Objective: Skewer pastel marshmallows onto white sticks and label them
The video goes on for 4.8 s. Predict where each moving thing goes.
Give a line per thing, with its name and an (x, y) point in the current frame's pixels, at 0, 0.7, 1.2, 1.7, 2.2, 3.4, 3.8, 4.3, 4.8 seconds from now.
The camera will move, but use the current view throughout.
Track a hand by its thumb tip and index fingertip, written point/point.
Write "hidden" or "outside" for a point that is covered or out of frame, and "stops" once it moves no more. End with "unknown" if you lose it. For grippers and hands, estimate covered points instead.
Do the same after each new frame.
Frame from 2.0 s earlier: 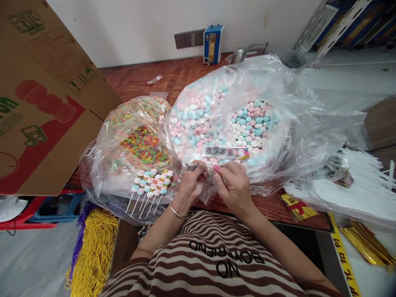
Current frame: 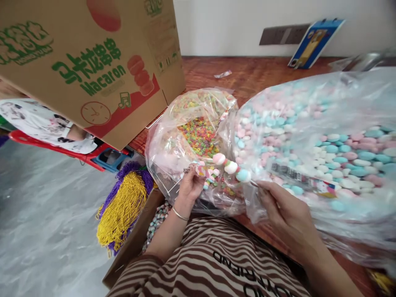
clear printed candy wrapper: (196, 171) (220, 170) (232, 172) (236, 169) (244, 172) (262, 178) (253, 175) (269, 176) (257, 180)
pastel marshmallow skewer: (231, 167) (262, 186) (266, 191) (259, 191) (256, 188) (263, 187) (257, 184) (269, 186) (257, 184)
left hand: (200, 164)/(194, 173) (230, 163)/(220, 168) (242, 169)/(235, 169) (247, 164)/(246, 165) (256, 166)/(252, 165) (270, 167)/(269, 169) (262, 159)/(255, 155) (278, 167)/(277, 173) (252, 148)/(259, 156)
right hand: (259, 192)/(249, 185) (306, 219)/(293, 204) (302, 219)/(295, 217) (287, 219)/(283, 228) (279, 213)/(275, 223) (273, 206)/(264, 211) (278, 208)/(269, 202) (282, 206)/(273, 215) (278, 215)/(269, 216)

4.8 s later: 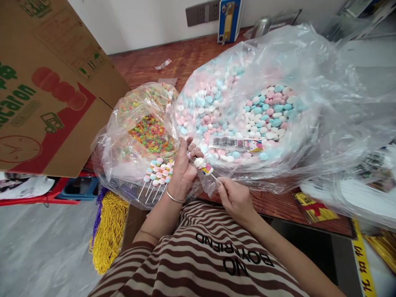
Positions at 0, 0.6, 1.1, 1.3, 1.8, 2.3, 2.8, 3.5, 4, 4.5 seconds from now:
clear printed candy wrapper: (197, 161) (204, 162) (209, 164) (205, 161) (216, 148) (221, 155) (210, 175) (223, 168) (254, 181) (249, 173)
pastel marshmallow skewer: (200, 163) (206, 164) (211, 166) (207, 163) (217, 151) (221, 157) (210, 176) (222, 170) (254, 181) (247, 173)
left hand: (185, 134)/(191, 139) (201, 138)/(202, 137) (203, 138)/(209, 143) (199, 136)/(207, 141) (222, 154)/(225, 156) (229, 162)/(234, 163) (221, 192)/(209, 193) (226, 183)/(222, 185) (230, 182)/(236, 185) (230, 180)/(237, 178)
right hand: (217, 184)/(215, 187) (218, 180)/(217, 188) (216, 179)/(215, 182) (218, 177)/(216, 187) (223, 170)/(218, 166) (229, 167)/(225, 172) (221, 196)/(218, 205) (264, 197)/(258, 196) (248, 192)/(244, 193) (237, 182)/(235, 181)

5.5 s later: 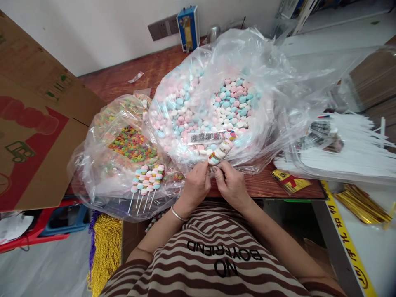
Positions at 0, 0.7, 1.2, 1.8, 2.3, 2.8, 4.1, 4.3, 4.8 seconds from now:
clear printed candy wrapper: (220, 153) (224, 163) (202, 165) (120, 221) hidden hidden hidden hidden hidden
pastel marshmallow skewer: (219, 154) (223, 163) (203, 169) (122, 222) hidden hidden hidden hidden hidden
gold twist tie: (212, 158) (211, 164) (205, 178) hidden hidden hidden hidden hidden hidden
clear printed candy wrapper: (212, 136) (212, 136) (212, 136) (212, 136) (212, 136) (210, 138) (207, 141) (206, 141) (196, 141)
left hand: (208, 169)/(213, 165) (211, 167)/(217, 164) (205, 174)/(217, 164) (110, 192)/(64, 178) (134, 180)/(131, 170) (212, 152)/(215, 146) (205, 133)/(202, 143) (205, 134)/(202, 141) (186, 133)/(190, 142)
right hand: (215, 168)/(215, 175) (212, 168)/(214, 169) (210, 179)/(211, 183) (129, 224)/(131, 227) (167, 196)/(168, 200) (224, 137)/(225, 129) (217, 138)/(221, 151) (214, 139)/(222, 155) (221, 148)/(210, 140)

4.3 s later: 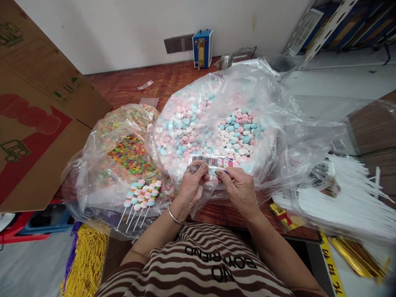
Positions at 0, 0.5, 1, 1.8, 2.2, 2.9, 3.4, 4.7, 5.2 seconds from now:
clear printed candy wrapper: (209, 171) (199, 171) (197, 177) (187, 178) (180, 177) (49, 244) (88, 218) (156, 181) (165, 179)
pastel marshmallow skewer: (153, 196) (153, 196) (153, 196) (153, 196) (153, 196) (153, 196) (152, 192) (186, 188) (189, 189)
left hand: (208, 165)/(204, 167) (190, 158)/(192, 167) (195, 169)/(194, 170) (185, 167)/(186, 172) (178, 165)/(181, 172) (25, 248)/(41, 245) (69, 216)/(79, 218) (154, 173)/(153, 177) (161, 171)/(159, 172)
right hand: (216, 171)/(223, 186) (225, 192)/(213, 177) (208, 187)/(198, 186) (196, 192)/(190, 183) (191, 195)/(182, 186) (129, 225)/(128, 227) (147, 207)/(144, 204) (214, 207)/(204, 201) (210, 204)/(208, 202)

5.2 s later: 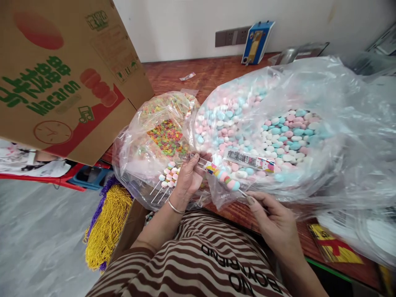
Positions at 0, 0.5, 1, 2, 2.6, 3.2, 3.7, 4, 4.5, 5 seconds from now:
clear printed candy wrapper: (201, 163) (210, 162) (212, 157) (231, 170) (218, 162) (222, 162) (233, 164) (232, 164) (243, 167) (246, 170)
pastel marshmallow skewer: (225, 178) (221, 177) (226, 174) (234, 177) (227, 176) (229, 174) (237, 173) (232, 168) (243, 170) (247, 173)
left hand: (201, 153)/(198, 155) (216, 148)/(217, 153) (221, 150)/(226, 155) (236, 156)/(236, 160) (221, 145)/(221, 150) (227, 152)/(230, 158) (240, 160)/(240, 160) (244, 158)/(239, 152) (255, 180)/(259, 181) (260, 182)/(257, 182)
right hand: (247, 199)/(243, 196) (234, 202)/(229, 198) (237, 195)/(231, 199) (235, 193)/(233, 188) (239, 197)/(229, 203) (238, 194)/(235, 190) (244, 185)/(236, 192) (239, 194)/(232, 196) (249, 189)/(240, 184) (257, 192)/(249, 199)

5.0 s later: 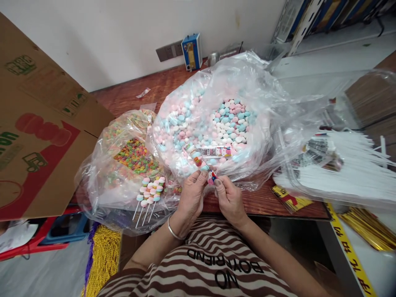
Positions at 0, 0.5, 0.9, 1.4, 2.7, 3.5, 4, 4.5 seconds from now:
clear printed candy wrapper: (201, 164) (203, 168) (207, 184) (182, 164) (220, 172) (227, 182) (210, 181) (177, 195)
pastel marshmallow skewer: (202, 167) (204, 170) (208, 185) (182, 165) (219, 173) (226, 182) (210, 185) (177, 195)
gold twist tie: hidden hidden hidden hidden (213, 183) (211, 184) (210, 194) hidden
left hand: (210, 171)/(212, 171) (212, 176)/(210, 176) (217, 195)/(215, 193) (199, 184)/(194, 183) (214, 185)/(211, 187) (209, 186)/(217, 181) (212, 197)/(223, 193) unknown
right hand: (215, 180)/(213, 188) (213, 183)/(211, 188) (218, 193)/(214, 200) (240, 202)/(238, 202) (218, 186)/(217, 188) (213, 187)/(217, 191) (215, 197)/(213, 202) (182, 203)/(187, 208)

